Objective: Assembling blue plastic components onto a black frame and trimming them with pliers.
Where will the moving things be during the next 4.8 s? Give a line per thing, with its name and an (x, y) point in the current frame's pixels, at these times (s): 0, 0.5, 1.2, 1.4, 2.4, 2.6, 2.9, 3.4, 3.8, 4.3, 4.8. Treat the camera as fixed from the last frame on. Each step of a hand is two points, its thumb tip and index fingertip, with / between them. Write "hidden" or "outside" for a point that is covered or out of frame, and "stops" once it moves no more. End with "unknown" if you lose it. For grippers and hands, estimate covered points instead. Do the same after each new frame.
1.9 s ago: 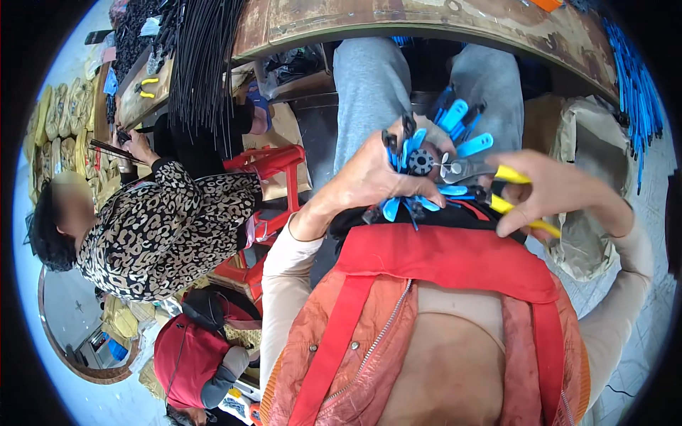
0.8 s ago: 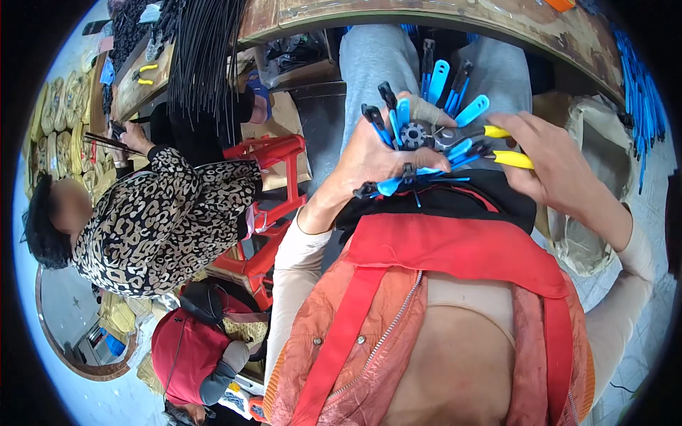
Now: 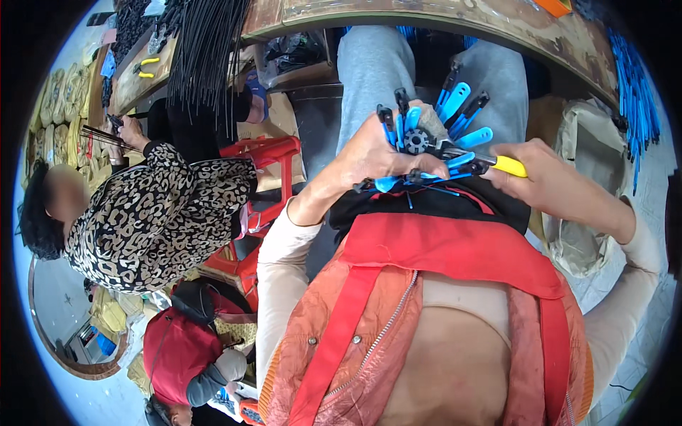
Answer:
yellow-handled pliers: (485, 161) (528, 51) (578, 44) stops
blue rib assembly with gray hub: (424, 141) (298, 39) outside outside stops
bunch of blue ribs with black tips: hidden hidden hidden hidden (613, 110) (606, 114) (580, 84) (581, 80) (565, 84) (600, 104) (586, 95)
left hand: (444, 174)/(441, 144) (293, 34)/(300, 21) outside outside (621, 84)/(619, 88) (615, 93)/(610, 90) (589, 58)/(586, 54) (594, 54)/(597, 57) (588, 55)/(588, 53) (619, 97)/(614, 94) (604, 78)/(604, 75)
right hand: (488, 179)/(495, 172) (518, 75)/(529, 60) (570, 95)/(574, 85) (592, 98)/(593, 92) (606, 130)/(611, 130) (602, 138)/(603, 140) (620, 100)/(618, 99) (628, 92)/(632, 93) (645, 117)/(643, 111) (623, 136)/(620, 130) (637, 147)/(628, 145)

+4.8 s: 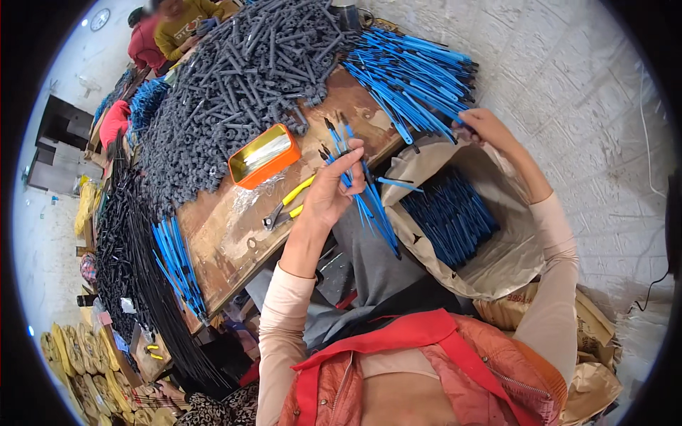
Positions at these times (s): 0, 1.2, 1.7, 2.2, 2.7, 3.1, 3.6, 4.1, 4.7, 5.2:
bunch of blue ribs with black tips: (360, 190) (365, 173) (354, 192) (384, 172) (358, 179) (352, 185) (350, 185) (356, 179) (338, 158) (342, 150)
left hand: (354, 153)/(358, 144) (361, 126)/(360, 124) (350, 142)/(354, 132) (388, 116)/(389, 114) (341, 130)/(346, 134) (330, 145)/(329, 131) (321, 140)/(321, 129) (322, 136)/(321, 125) (295, 125)/(296, 118) (301, 108)/(309, 100)
right hand: (460, 114)/(457, 124) (435, 217)/(437, 220) (467, 148)/(458, 155) (474, 220)/(466, 221) (438, 233)/(434, 235) (430, 123)/(434, 124) (422, 128)/(418, 137) (427, 155)/(427, 159) (409, 145)/(404, 146) (410, 148)/(402, 147)

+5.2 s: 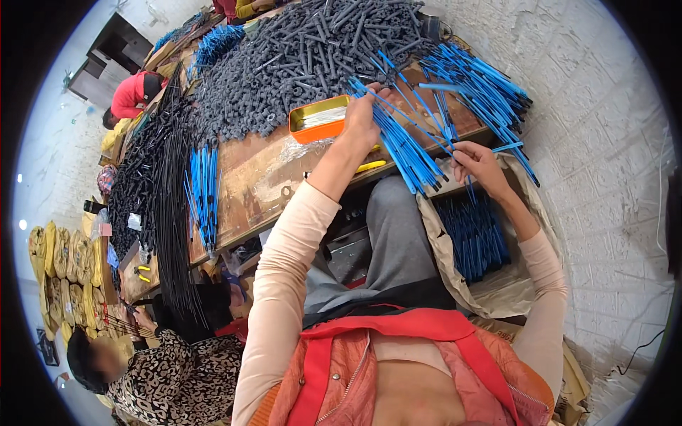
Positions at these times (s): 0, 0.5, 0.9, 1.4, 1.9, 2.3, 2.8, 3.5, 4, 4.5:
yellow-handled pliers: (352, 167) (352, 167) (352, 167) (352, 167) (352, 167) (352, 167) (352, 167) (352, 167) (352, 167) (324, 177)
bunch of blue ribs with black tips: (396, 138) (405, 140) (394, 144) (401, 172) (407, 172) (397, 176) (406, 185) (390, 189) (329, 224) (273, 244)
left hand: (372, 89)/(380, 86) (391, 86)/(390, 88) (367, 92)/(369, 95) (407, 137)/(409, 130) (431, 155)/(422, 140) (403, 144)/(401, 140) (416, 160)/(420, 153) (391, 134)/(392, 134) (325, 204)/(322, 194) (275, 230)/(273, 211)
right hand: (457, 155)/(449, 153) (463, 176)/(460, 176) (463, 169)/(465, 160) (486, 145)/(491, 134) (432, 166)/(447, 159) (429, 161)/(435, 155) (531, 175)/(529, 182) (454, 257)/(452, 254) (389, 297)/(389, 289) (351, 174)/(336, 157)

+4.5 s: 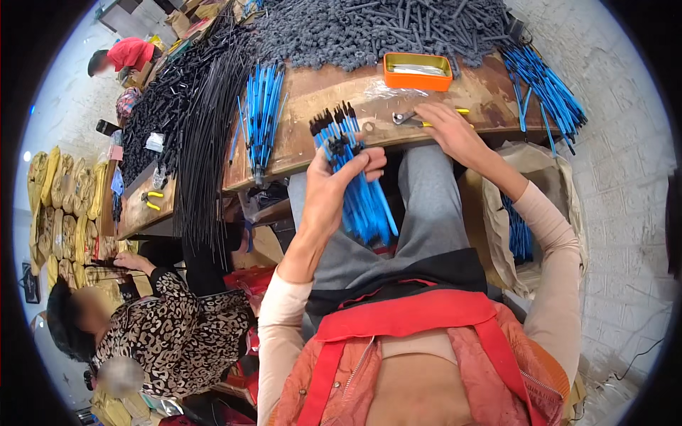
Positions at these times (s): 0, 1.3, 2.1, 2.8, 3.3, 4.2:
yellow-handled pliers: (432, 118) (470, 111) stops
bunch of blue ribs with black tips: (354, 176) (373, 165) (381, 181) (386, 227) (387, 237) (387, 240)
left hand: (365, 159)/(362, 141) (383, 149)/(387, 138) (394, 168)/(399, 157) (396, 208)/(405, 201) (396, 215)/(404, 211) (399, 219)/(408, 214)
right hand: (434, 129)/(424, 109) (415, 55)/(415, 52) (389, 135)/(378, 127) (420, 182)/(411, 168) (430, 211)/(402, 191) (421, 202)/(408, 193)

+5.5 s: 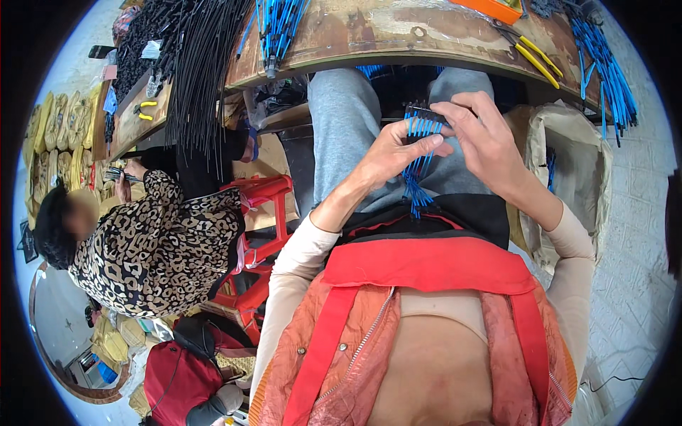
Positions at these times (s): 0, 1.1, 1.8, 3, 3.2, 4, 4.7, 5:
bunch of blue ribs with black tips: (420, 158) (425, 84) (415, 76) (420, 77) stops
thin metal wire: (424, 109) hidden (401, 41) (403, 38) (404, 38) (411, 41) (422, 42) (416, 43)
thin metal wire: hidden hidden hidden (442, 13) (441, 14) (431, 15) (458, 18) (444, 21)
left hand: (441, 141)/(448, 135) (443, 72)/(451, 64) (430, 59)/(439, 52) (436, 59)/(447, 54) (436, 59)/(447, 54) (442, 65)/(453, 58) stops
right hand: (459, 125)/(441, 107) outside (488, 54)/(451, 11) (477, 32)/(454, 10) (476, 32)/(454, 10) (472, 33)/(445, 9) (498, 27)/(486, 12) (493, 34)/(481, 17)

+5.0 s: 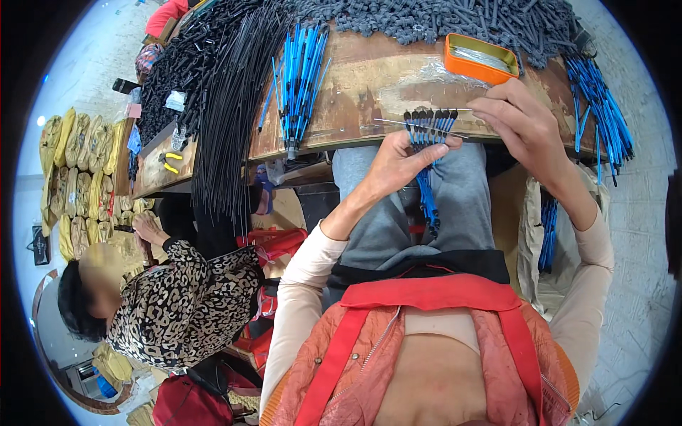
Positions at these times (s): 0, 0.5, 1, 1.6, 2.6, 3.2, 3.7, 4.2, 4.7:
bunch of blue ribs with black tips: (426, 166) (429, 175) (433, 121) (452, 205) (418, 152) (422, 149) (407, 166) (408, 172) (414, 169)
thin metal wire: (421, 128) (427, 152) (447, 173) (467, 198) (401, 105) (406, 97) (388, 119) (401, 161) (415, 150)
thin metal wire: (445, 110) (420, 119) (442, 137) (465, 158) (393, 94) (402, 93) (404, 122) (404, 145) (418, 138)
left hand: (445, 150)/(455, 141) (457, 158)/(465, 143) (461, 87)/(458, 51) (463, 202)/(478, 186) (433, 141)/(438, 125) (424, 139)/(426, 127) (419, 165)/(411, 123) (416, 159)/(426, 131) (425, 155)/(432, 124)
right hand: (490, 117)/(479, 104) (489, 81)/(468, 64) (469, 139)/(406, 146) (459, 138)/(413, 159) (434, 133)/(426, 93) (419, 118)/(408, 114) (401, 141)/(389, 131) (463, 115)/(454, 96) (493, 59)/(494, 56)

